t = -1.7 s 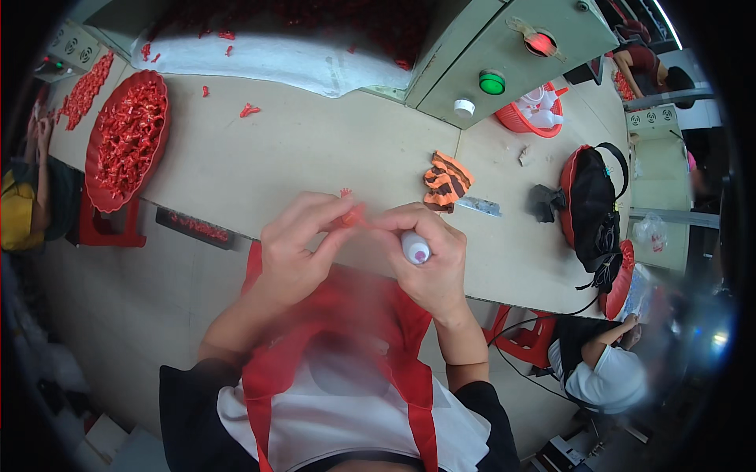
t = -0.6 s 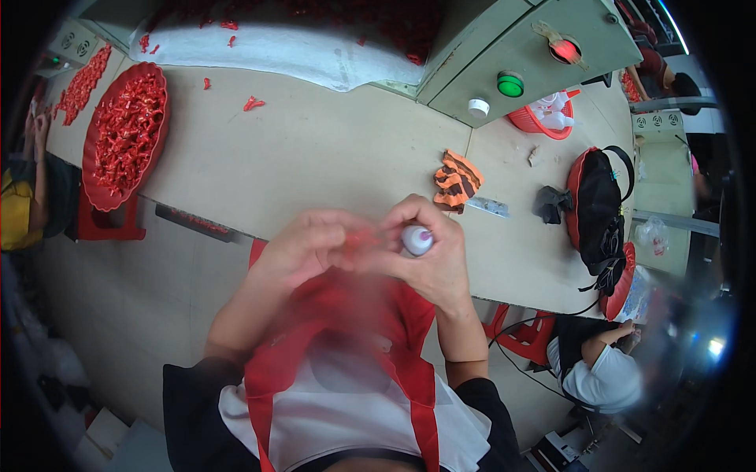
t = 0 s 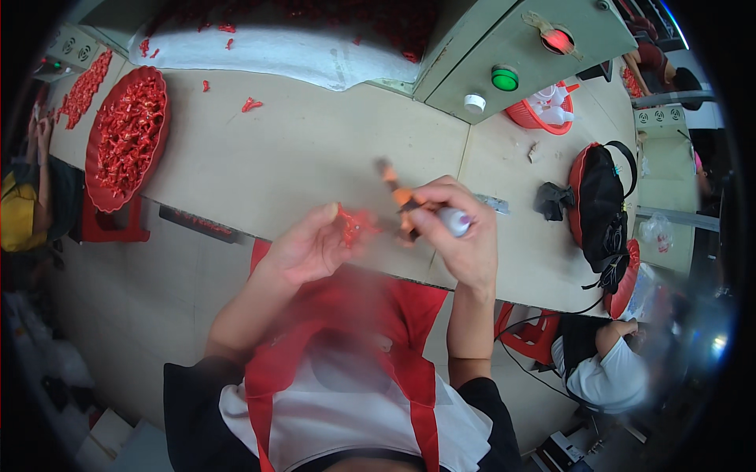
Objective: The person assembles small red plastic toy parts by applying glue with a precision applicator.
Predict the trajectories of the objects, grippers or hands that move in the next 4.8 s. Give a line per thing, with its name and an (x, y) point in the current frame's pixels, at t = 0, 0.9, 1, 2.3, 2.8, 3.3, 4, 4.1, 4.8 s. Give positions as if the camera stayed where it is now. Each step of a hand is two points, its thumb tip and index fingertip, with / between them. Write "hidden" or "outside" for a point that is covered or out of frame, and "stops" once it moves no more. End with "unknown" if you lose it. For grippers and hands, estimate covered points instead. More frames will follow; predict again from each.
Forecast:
white glue bottle with purple needle tip: (454, 221) (489, 208) (487, 208) (463, 211) (461, 220) (413, 243) (415, 238) (415, 238) (408, 226)
orange and brown striped cloth: (402, 201) (453, 170) stops
red plastic toy figure: (352, 227) (308, 192) (304, 192) hidden hidden (338, 205) (349, 208) (349, 208) (360, 234)
left hand: (326, 205)/(356, 212) (290, 184)/(335, 183) (278, 181)/(326, 179) (122, 155)/(102, 153) (143, 161)/(119, 150) (345, 226)/(339, 188) (340, 222)/(350, 196) (340, 222)/(349, 196) (357, 257)/(363, 213)
right hand: (411, 216)/(413, 195) (469, 192)/(483, 177) (466, 192)/(480, 177) (445, 193)/(450, 183) (440, 203)/(445, 194) (370, 234)/(368, 222) (372, 229)/(375, 222) (372, 229)/(375, 222) (375, 254)/(381, 239)

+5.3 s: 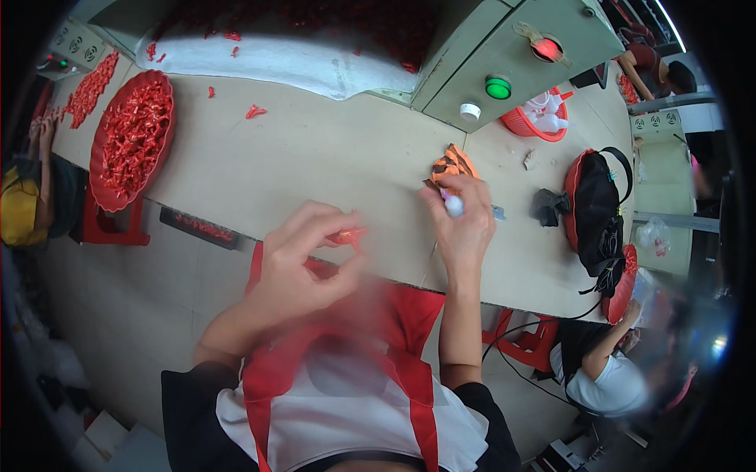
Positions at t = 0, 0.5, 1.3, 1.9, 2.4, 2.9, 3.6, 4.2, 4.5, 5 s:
white glue bottle with purple needle tip: (454, 205) (406, 275) (452, 239) (447, 211) (447, 212) (448, 213) (428, 218) (464, 216) (505, 219) (451, 233)
orange and brown striped cloth: (451, 168) (358, 227) (412, 211) (420, 195) (420, 195) (418, 196) (396, 211) (426, 197) (457, 181) (457, 181)
red plastic toy figure: (346, 236) (338, 243) (336, 233) (325, 197) (298, 187) (324, 216) (305, 202) hidden hidden hidden
red plastic toy figure: (233, 35) (233, 35) (233, 35) (233, 35) (233, 35) (233, 35) (233, 35) (233, 35) (266, 77) (386, 233)
left hand: (351, 257)/(357, 217) (355, 260)/(362, 228) (323, 236)/(350, 219) (293, 185)/(338, 186) (265, 178)/(309, 174) (334, 237)/(329, 201) (300, 216)/(294, 189) (130, 111)/(112, 107) (242, 33)/(230, 33) (380, 235)/(394, 221)
right hand: (427, 197)/(441, 189) (391, 267)/(370, 250) (427, 234)/(418, 219) (424, 196)/(431, 186) (425, 197)/(432, 185) (426, 199)/(430, 189) (405, 213)/(406, 197) (445, 199)/(454, 193) (486, 198)/(500, 185) (426, 223)/(439, 196)

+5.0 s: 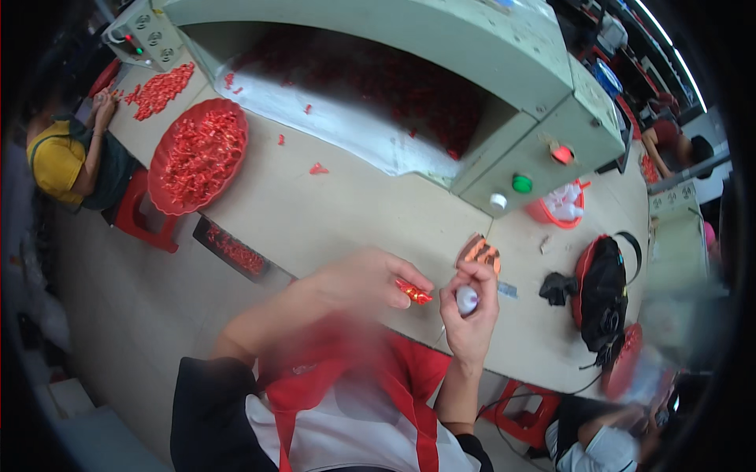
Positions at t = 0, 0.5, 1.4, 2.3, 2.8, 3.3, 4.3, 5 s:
white glue bottle with purple needle tip: (467, 300) (473, 341) (475, 360) (465, 363) (466, 361) (453, 342) (400, 266) (432, 336)
red plastic toy figure: (413, 291) (401, 271) (419, 272) (415, 281) (413, 283) (398, 267) (358, 232) (408, 273)
left hand: (408, 293)/(421, 283) (403, 279)/(415, 256) (407, 265)/(427, 241) (404, 275)/(423, 249) (401, 274)/(422, 252) (384, 261)/(402, 236) (343, 228)/(357, 210) (396, 278)/(415, 260)
right hand: (447, 289)/(461, 268) (451, 340)/(476, 310) (455, 344)/(484, 328) (451, 346)/(470, 331) (441, 345)/(461, 331) (438, 323)/(452, 307) (374, 245)/(373, 233) (423, 302)/(426, 291)

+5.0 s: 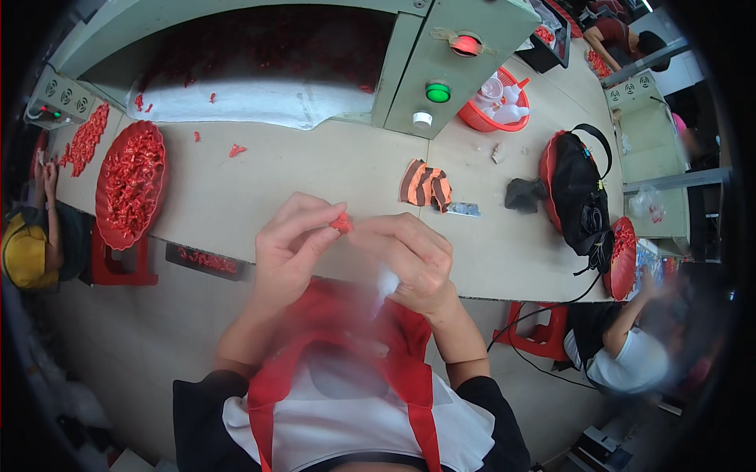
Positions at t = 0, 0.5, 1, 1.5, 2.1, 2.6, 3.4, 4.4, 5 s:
white glue bottle with purple needle tip: (386, 283) (414, 258) (406, 243) (423, 208) (413, 237) (359, 240) (396, 297) hidden (386, 286)
orange and brown striped cloth: (426, 186) (426, 186) (426, 186) (425, 180) (362, 227) (362, 203) (385, 202) stops
red plastic toy figure: (341, 223) (343, 251) (336, 245) (337, 228) (346, 221) (310, 208) (322, 218) stops
left hand: (332, 232)/(344, 208) (334, 258)/(352, 235) (318, 249)/(346, 234) (319, 232)/(345, 214) (331, 223)/(347, 205) (310, 218)/(311, 192) (328, 236)/(321, 209) stops
right hand: (368, 249)/(362, 237) (370, 254)/(372, 247) (364, 248)/(365, 238) (418, 204)/(426, 196) (375, 220)/(371, 216) (344, 234)/(349, 225) (386, 289)/(397, 261) unknown

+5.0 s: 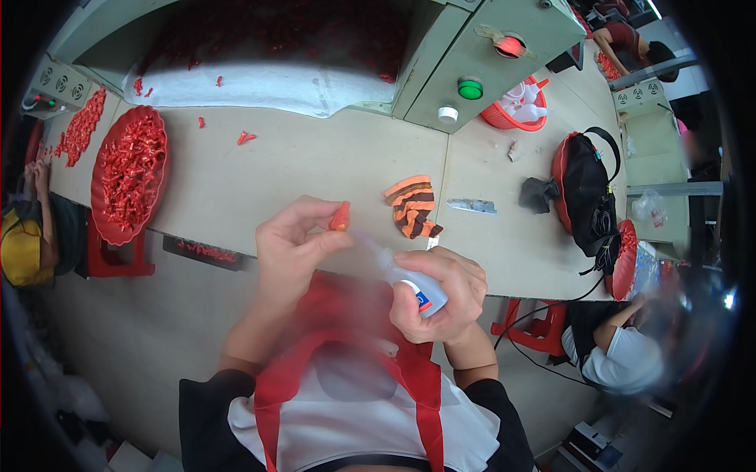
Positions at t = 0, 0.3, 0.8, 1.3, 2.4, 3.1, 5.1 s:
white glue bottle with purple needle tip: (418, 290) (389, 238) (255, 129) (396, 212) (397, 238) (382, 234) (378, 242)
orange and brown striped cloth: (412, 206) (412, 206) (412, 206) (412, 206) (412, 206) (412, 206) (344, 221)
red plastic toy figure: (340, 217) (289, 203) (229, 222) (319, 225) (338, 246) (343, 250) hidden
small red plastic toy limb: (244, 136) (244, 136) (236, 133) (339, 231) hidden hidden hidden
left hand: (345, 236)/(341, 209) (296, 218)/(285, 194) (240, 236)/(227, 216) (325, 242)/(315, 215) (346, 265)/(341, 229) (336, 265)/(346, 242) (336, 233)/(351, 235)
right hand: (400, 281)/(403, 260) (380, 247)/(382, 222) (263, 139)/(261, 129) (348, 232)/(356, 224) (350, 271)/(375, 236) (335, 277)/(364, 228) (363, 248)/(362, 228)

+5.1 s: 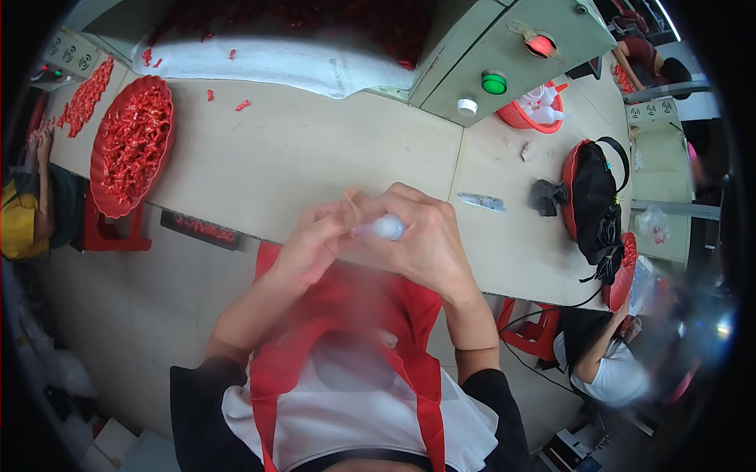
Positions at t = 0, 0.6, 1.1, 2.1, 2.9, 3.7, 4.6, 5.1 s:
white glue bottle with purple needle tip: (386, 228) (400, 215) (395, 258) (446, 202) (444, 201) (450, 204) (455, 207) (429, 204)
orange and brown striped cloth: (353, 203) (397, 254) (357, 218) (432, 162) stops
red plastic toy figure: hidden (360, 256) (357, 239) (350, 203) hidden hidden hidden hidden
red plastic toy figure: hidden hidden hidden hidden hidden hidden (274, 29) (352, 130)
left hand: (343, 215)/(358, 219) (355, 229)/(381, 241) (345, 202)/(375, 211) (349, 220)/(351, 194) (124, 165)/(111, 158) (206, 9)/(205, 3) (257, 22)/(263, 19) (347, 126)/(349, 114)
right hand: (371, 233)/(371, 212) (383, 250)/(378, 237) (389, 244)/(374, 230) (428, 190)/(438, 183) (433, 188)/(437, 182) (433, 189)/(439, 185) (439, 195)/(448, 184) (409, 204)/(418, 194)

